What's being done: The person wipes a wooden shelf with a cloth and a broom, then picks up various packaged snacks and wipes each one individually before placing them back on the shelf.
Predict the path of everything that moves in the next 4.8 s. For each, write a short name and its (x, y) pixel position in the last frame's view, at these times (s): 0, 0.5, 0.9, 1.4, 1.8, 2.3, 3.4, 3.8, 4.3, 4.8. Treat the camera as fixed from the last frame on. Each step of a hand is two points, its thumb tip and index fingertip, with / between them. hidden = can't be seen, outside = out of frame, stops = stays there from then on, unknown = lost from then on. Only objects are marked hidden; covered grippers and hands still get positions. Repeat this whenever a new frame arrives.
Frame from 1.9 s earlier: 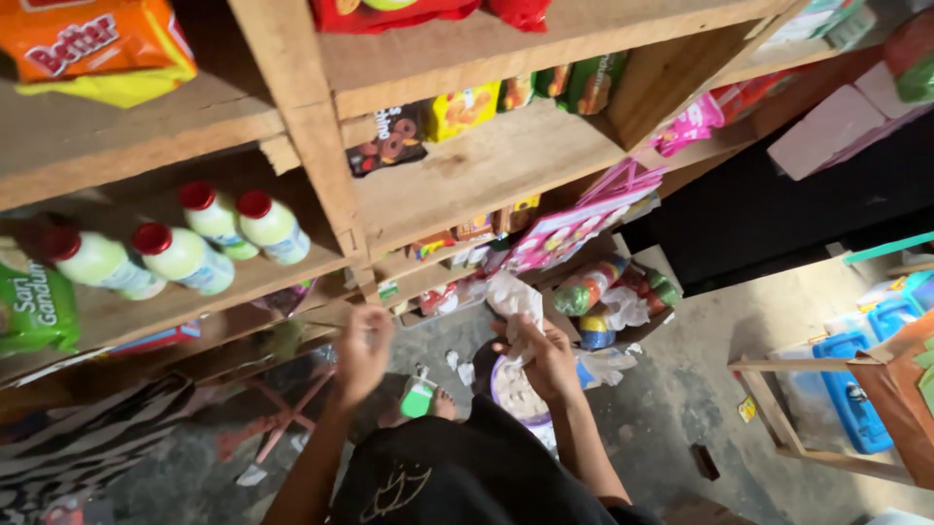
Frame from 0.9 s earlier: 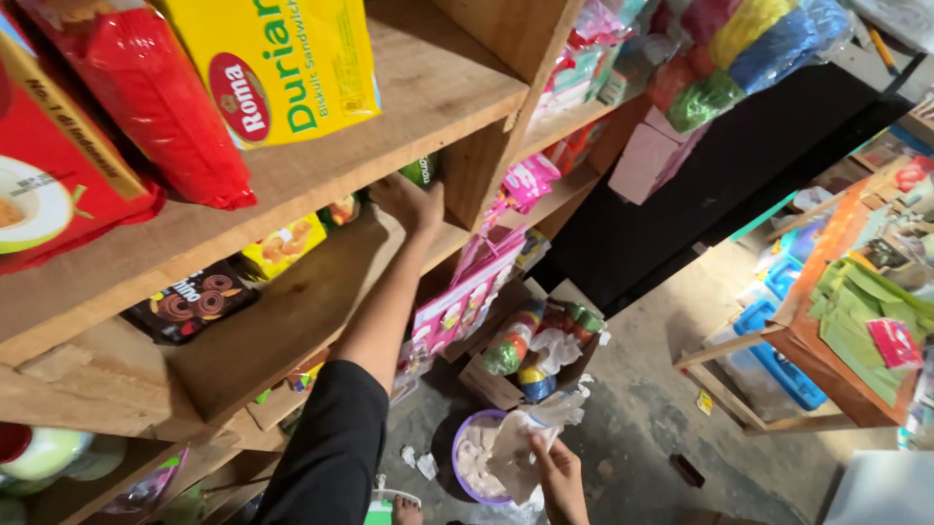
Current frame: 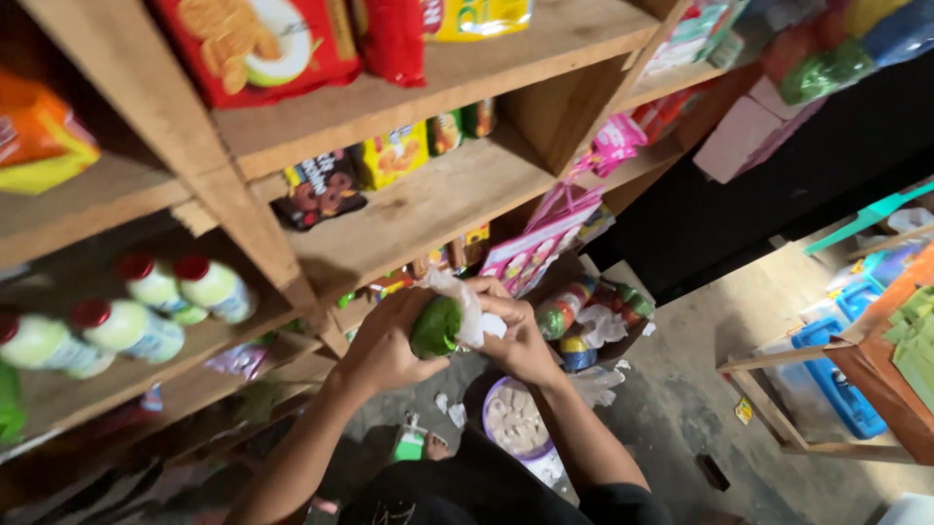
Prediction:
white wiping cloth: (464, 309) (459, 272) (419, 372) (504, 290) (657, 205) outside (512, 96) (627, 188) outside outside
green Sari Gandum biscuit pack: (436, 327) (392, 329) (381, 286) (428, 254) (602, 135) outside outside outside hidden hidden
green Sari Gandum biscuit pack: (445, 131) (445, 131) (445, 131) (445, 131) (445, 131) (445, 131) (465, 108) (570, 123) outside outside
green Sari Gandum biscuit pack: (480, 118) (480, 118) (480, 118) (480, 118) (480, 118) (480, 118) (494, 98) (642, 147) outside outside
left hand: (450, 353)/(442, 291) (401, 319)/(404, 286) (341, 271)/(388, 262) (393, 249)/(437, 237) (546, 237)/(548, 175) (514, 205)/(510, 170) (483, 123)/(475, 88) (555, 188)/(587, 154) outside outside
right hand: (463, 338)/(452, 302) (460, 288)/(445, 270) (433, 393)/(406, 374) (488, 300)/(503, 267) (644, 201)/(657, 188) outside (480, 102)/(515, 77) (581, 180)/(639, 162) outside outside

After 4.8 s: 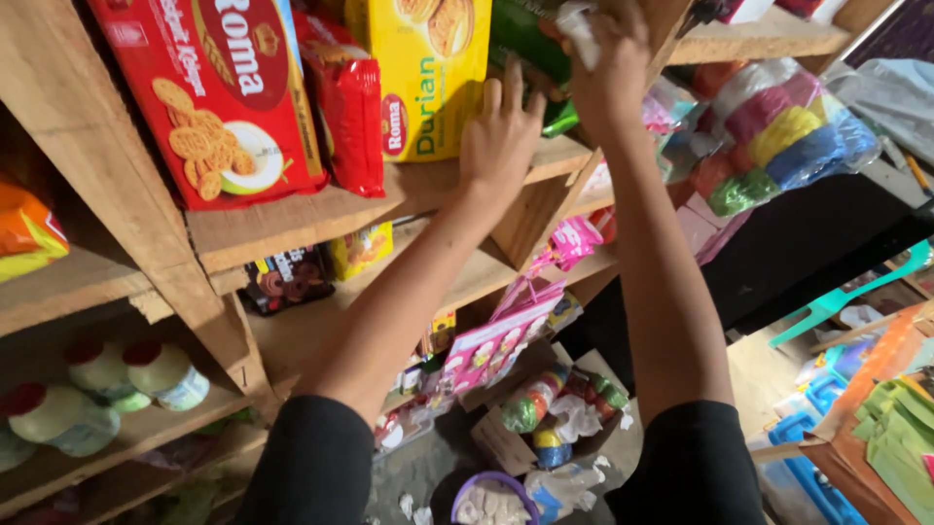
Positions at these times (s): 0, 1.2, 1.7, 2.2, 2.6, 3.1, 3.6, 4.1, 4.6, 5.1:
white wiping cloth: (579, 29) (542, 449) (502, 374) (411, 456) (465, 508) (548, 383) (470, 359) (466, 437) (447, 465) (412, 458)
yellow Kukis Butter cookie pack: (362, 248) (409, 234) (458, 433) (451, 408) (425, 410) (431, 431) (442, 445) (435, 471) (416, 482) (415, 490)
left hand: (515, 122)/(529, 102) (424, 254)/(376, 225) (449, 415)/(441, 378) (392, 408)/(437, 405) (388, 424)/(396, 392) (410, 443)/(410, 413) (420, 454)/(422, 419) (433, 485)/(435, 448) (432, 503)/(432, 450) (436, 518)/(433, 471)
right hand: (579, 36)/(589, 6) (566, 444)/(546, 427) (503, 415)/(502, 374) (409, 506)/(412, 475) outside (608, 390)/(561, 354) (513, 331)/(456, 341) (480, 442)/(473, 421) (456, 483)/(445, 454) (432, 502)/(416, 473)

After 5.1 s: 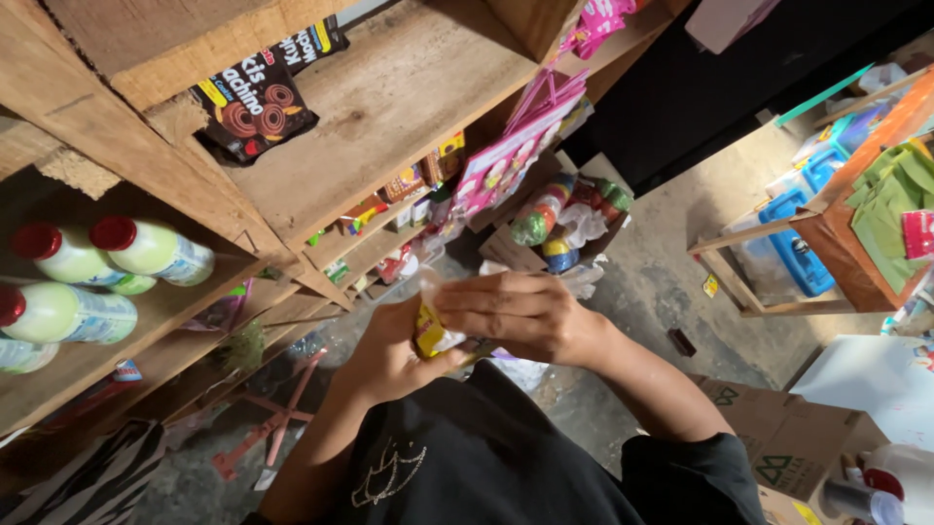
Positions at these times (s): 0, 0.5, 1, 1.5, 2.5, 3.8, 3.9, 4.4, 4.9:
white wiping cloth: (435, 299) (531, 278) (450, 269) (523, 242) (475, 258) (462, 334) (472, 333) (427, 372) (410, 351)
yellow Kukis Butter cookie pack: (433, 330) (459, 302) (479, 300) (450, 288) (428, 323) (404, 277) (403, 286) (304, 359) (165, 348)
left hand: (461, 352)/(453, 310) (452, 323)/(448, 286) (469, 313)/(459, 289) (438, 298)/(429, 272) (397, 265)/(474, 255) (351, 271)/(358, 254) (380, 288)/(368, 280) (351, 379)/(299, 354) (152, 333)/(136, 338)
right hand: (463, 341)/(444, 314) (550, 274)/(549, 265) (472, 298)/(461, 263) (531, 266)/(532, 250) (457, 293)/(437, 263) (468, 319)/(469, 290) (472, 310)/(466, 302) (398, 353)/(396, 359) (404, 343)/(403, 346)

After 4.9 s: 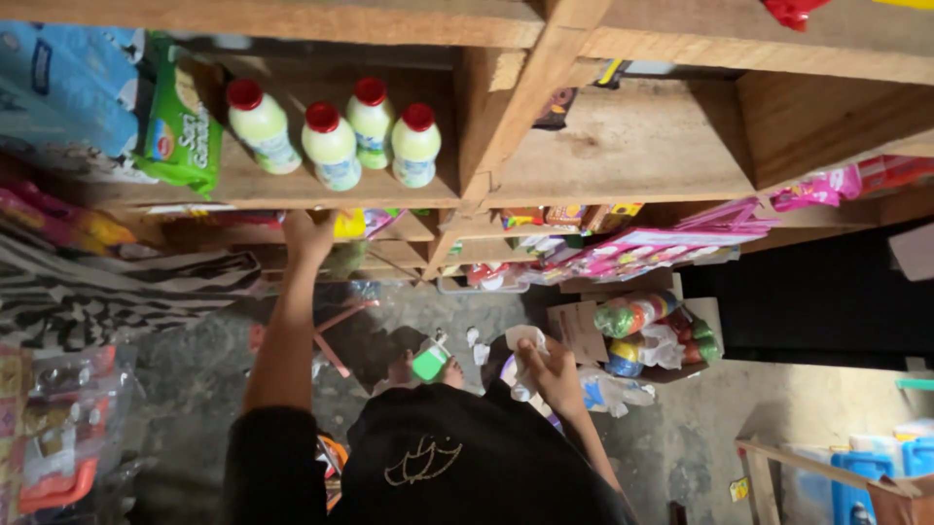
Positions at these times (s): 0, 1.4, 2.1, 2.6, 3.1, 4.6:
white wiping cloth: (522, 354) (651, 371) (719, 345) (712, 384) (741, 355) (602, 402)
yellow Kukis Butter cookie pack: (344, 225) (387, 221) stops
dark brown Kukis Mochachino cookie pack: (555, 108) (596, 87) (642, 333) (640, 309) (641, 330) (599, 307)
left hand: (339, 207)/(324, 203) (621, 115)/(565, 63) (632, 330)/(668, 297) (632, 338)/(634, 280) (634, 359)/(648, 297) (586, 271)/(586, 260)
right hand: (524, 344)/(517, 345) (675, 378)/(653, 354) (700, 362)/(720, 319) (750, 392)/(724, 362) (718, 350)/(728, 328) (626, 417)/(601, 387)

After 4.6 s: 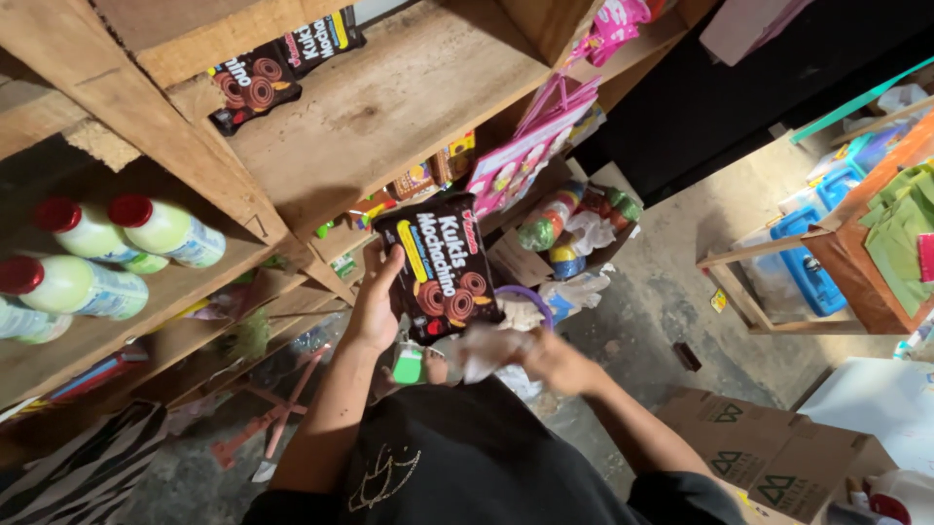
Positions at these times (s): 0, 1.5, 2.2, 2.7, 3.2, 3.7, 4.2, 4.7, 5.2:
white wiping cloth: (489, 350) (525, 286) (418, 267) (526, 275) (449, 261) (422, 252) (402, 316) (388, 361) (482, 372)
dark brown Kukis Mochachino cookie pack: (439, 268) (423, 311) (444, 313) (439, 276) (463, 315) (445, 324) (305, 373) (202, 353) hidden
left hand: (396, 248)/(400, 234) (367, 271)/(416, 253) (394, 271)/(435, 263) (451, 337)/(420, 240) (477, 366)/(462, 281) (467, 378)/(433, 265) (367, 385)/(243, 369) (193, 325)/(128, 361) (184, 301)/(135, 309)
right hand: (512, 351)/(485, 336) (537, 290)/(536, 283) (455, 308)/(431, 282) (561, 288)/(540, 281) (491, 265)/(467, 266) (474, 254)/(451, 250) (373, 349)/(351, 356) (392, 351)/(389, 355) (485, 350)/(470, 356)

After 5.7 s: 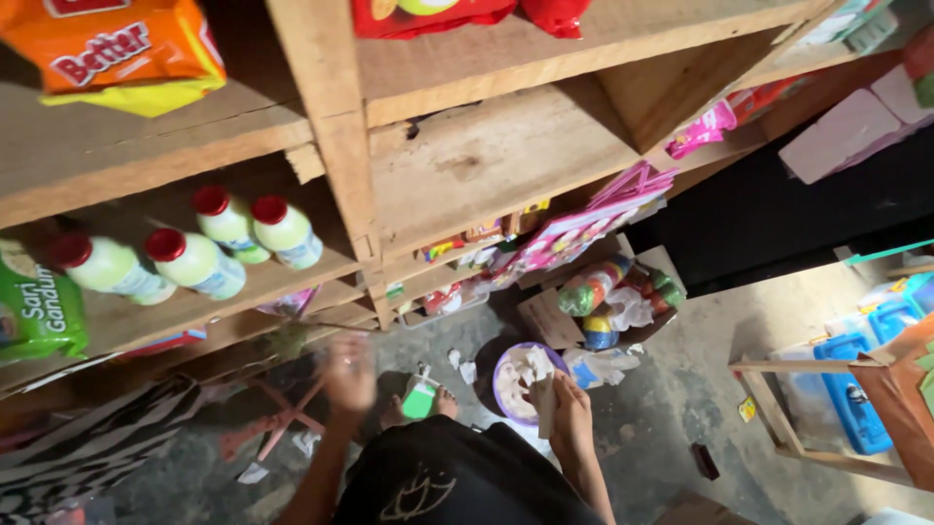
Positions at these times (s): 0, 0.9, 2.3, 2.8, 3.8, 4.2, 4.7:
white wiping cloth: (543, 394) (605, 391) (494, 372) (600, 315) (534, 322) (548, 301) (585, 295)
dark brown Kukis Mochachino cookie pack: (450, 99) (458, 98) (549, 291) (535, 301) (504, 328) (499, 335) (520, 318)
left hand: (343, 327)/(350, 322) (473, 92)/(422, 71) (514, 318)/(522, 272) (518, 324)/(513, 286) (520, 360)/(504, 317) (521, 356)/(503, 317) (507, 347)/(500, 304)
right hand: (558, 373)/(538, 369) (625, 381)/(604, 370) (544, 374)/(542, 380) (622, 324)/(621, 311) (525, 335)/(527, 326) (538, 328)/(538, 322) (597, 303)/(596, 299)

